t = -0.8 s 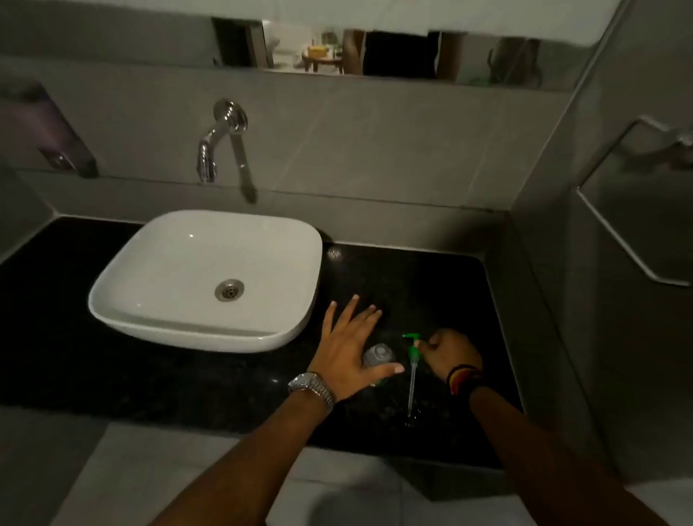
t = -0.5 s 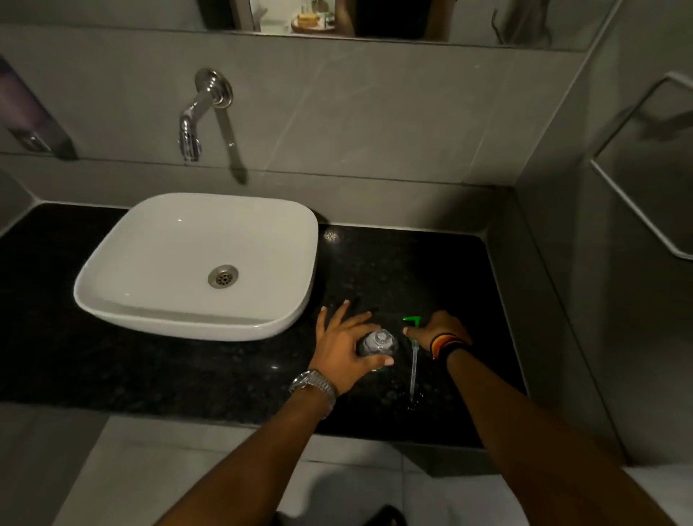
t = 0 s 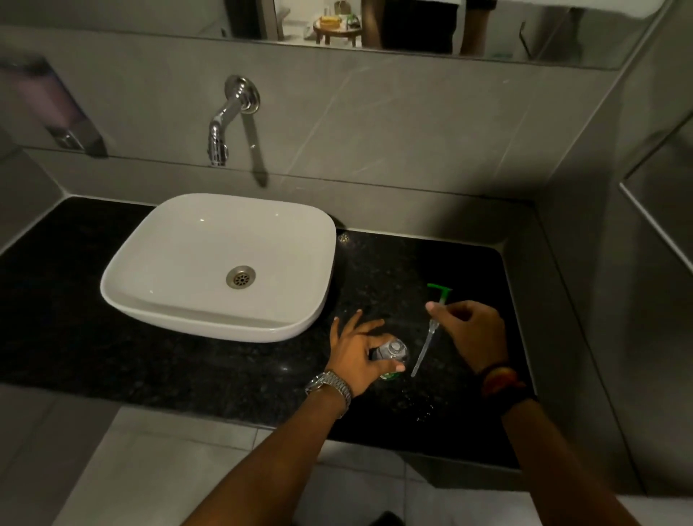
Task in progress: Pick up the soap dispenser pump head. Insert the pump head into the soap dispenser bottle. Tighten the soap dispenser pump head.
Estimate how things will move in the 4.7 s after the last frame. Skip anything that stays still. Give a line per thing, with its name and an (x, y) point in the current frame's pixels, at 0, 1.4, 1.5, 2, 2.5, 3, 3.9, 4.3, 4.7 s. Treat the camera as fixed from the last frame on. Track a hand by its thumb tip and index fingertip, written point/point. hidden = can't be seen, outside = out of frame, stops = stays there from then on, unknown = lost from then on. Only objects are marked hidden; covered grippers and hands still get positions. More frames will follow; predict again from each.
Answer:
green pump head with dip tube: (439, 309) (397, 339) (398, 338) (400, 339) (400, 340) (398, 344) (398, 344) (397, 342) (395, 339)
right hand: (430, 305)/(440, 320) (390, 347)/(403, 347) (391, 347)/(401, 343) (390, 348)/(410, 353) (389, 348)/(413, 355) (392, 348)/(403, 334) (390, 351)/(404, 344) (390, 353)/(398, 340) (395, 356)/(401, 341)

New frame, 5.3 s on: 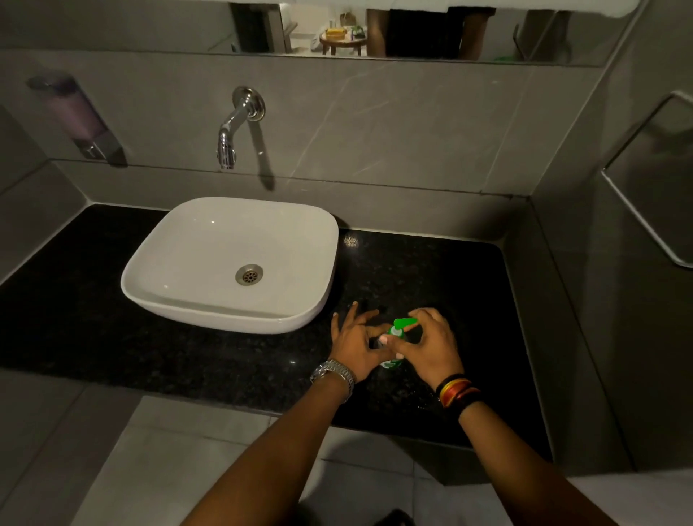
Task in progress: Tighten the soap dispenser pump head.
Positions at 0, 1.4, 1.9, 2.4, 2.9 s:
right hand: (384, 338)/(404, 323) (390, 339)/(392, 323) (390, 346)/(401, 328) (387, 330)/(394, 341) (389, 327)/(391, 335)

